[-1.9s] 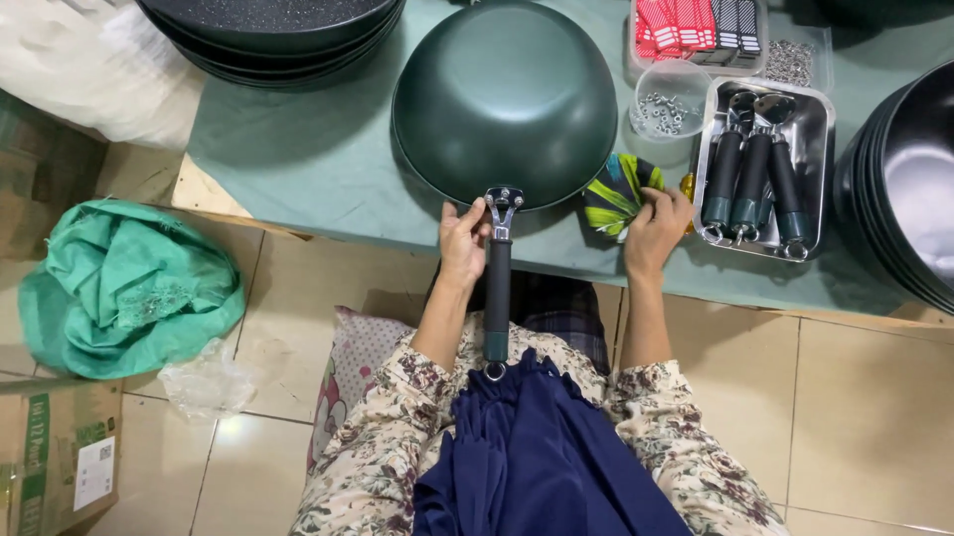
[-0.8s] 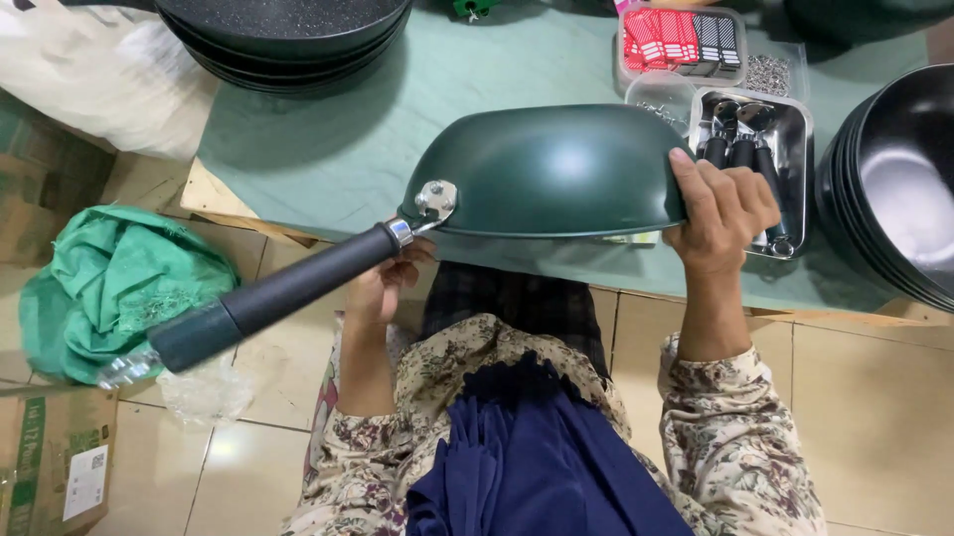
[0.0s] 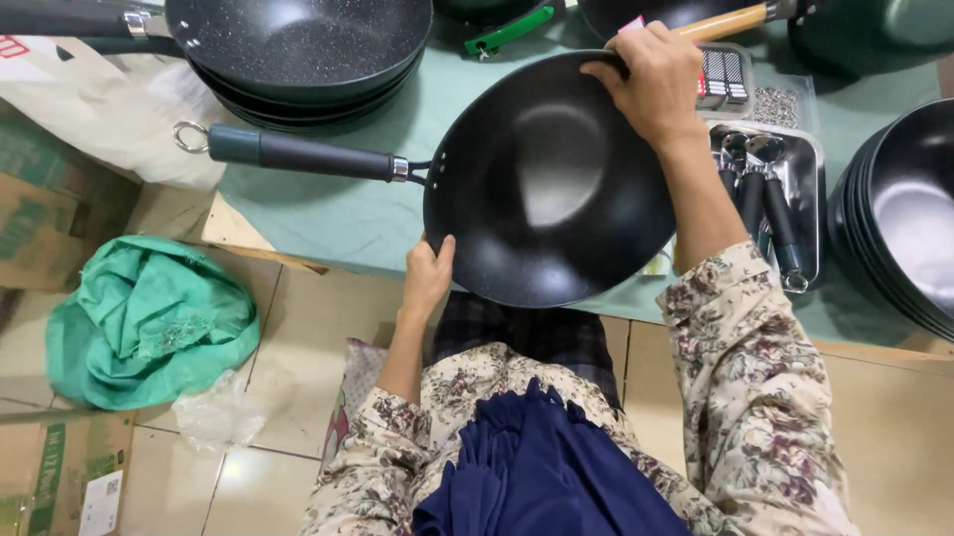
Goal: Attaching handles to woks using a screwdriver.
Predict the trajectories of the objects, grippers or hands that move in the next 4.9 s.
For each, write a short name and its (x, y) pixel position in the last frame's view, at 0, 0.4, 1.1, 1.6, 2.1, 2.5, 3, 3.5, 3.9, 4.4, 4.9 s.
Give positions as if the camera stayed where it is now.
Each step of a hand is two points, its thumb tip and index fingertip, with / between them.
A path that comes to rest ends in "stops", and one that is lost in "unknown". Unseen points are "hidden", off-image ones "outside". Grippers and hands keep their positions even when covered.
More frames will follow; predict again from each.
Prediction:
dark green wok with black handle: (549, 182) (537, 173) (536, 171) (538, 168) (537, 166) (537, 166) (537, 166) (537, 166) (537, 166) (537, 166) (556, 173)
yellow-handled screwdriver: (688, 222) (688, 222) (688, 222) (688, 222) (688, 222) (688, 222) (688, 222) (681, 274) (721, 320) (613, 227) (527, 149)
left hand: (449, 237)/(447, 233) (445, 234)/(447, 229) (438, 223)/(432, 205) (451, 217)/(431, 205) (518, 193)/(524, 170) (696, 258)/(711, 253) (668, 243)/(677, 222) (678, 261)/(680, 237) (702, 313)/(714, 302) (394, 215)/(387, 212) (432, 180)/(432, 176)
right hand: (582, 61)/(614, 55) (613, 95)/(608, 55) (642, 124)/(639, 110) (635, 116)/(633, 102) (692, 139)/(688, 128) (762, 242)/(763, 228) (668, 272)/(674, 254) (678, 305)/(683, 297) (751, 381)/(761, 366) (664, 256)/(660, 236) (586, 136)/(576, 131)

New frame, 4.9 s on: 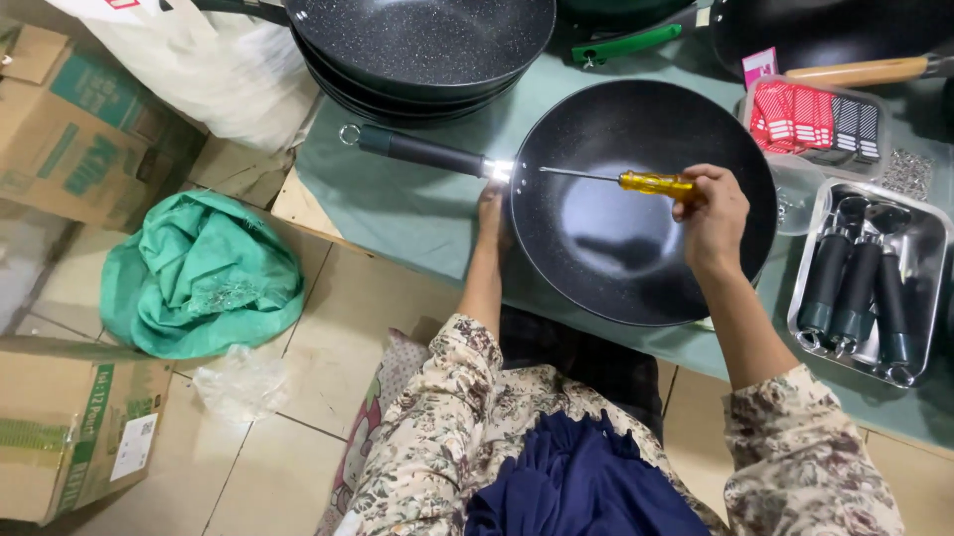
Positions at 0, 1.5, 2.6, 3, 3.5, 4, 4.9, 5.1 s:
yellow-handled screwdriver: (629, 180) (601, 176) stops
right hand: (701, 180)/(690, 172) (664, 196)/(662, 157) (670, 179)/(667, 158) (673, 175)/(665, 164) (664, 181)/(666, 162) stops

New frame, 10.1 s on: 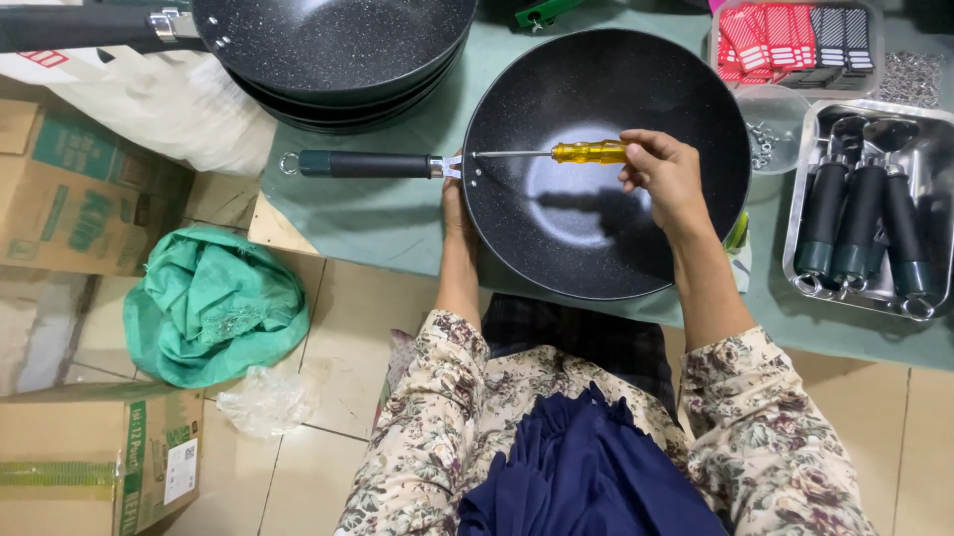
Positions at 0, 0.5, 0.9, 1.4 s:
left hand: (475, 174)/(483, 163) (474, 183)/(485, 185) stops

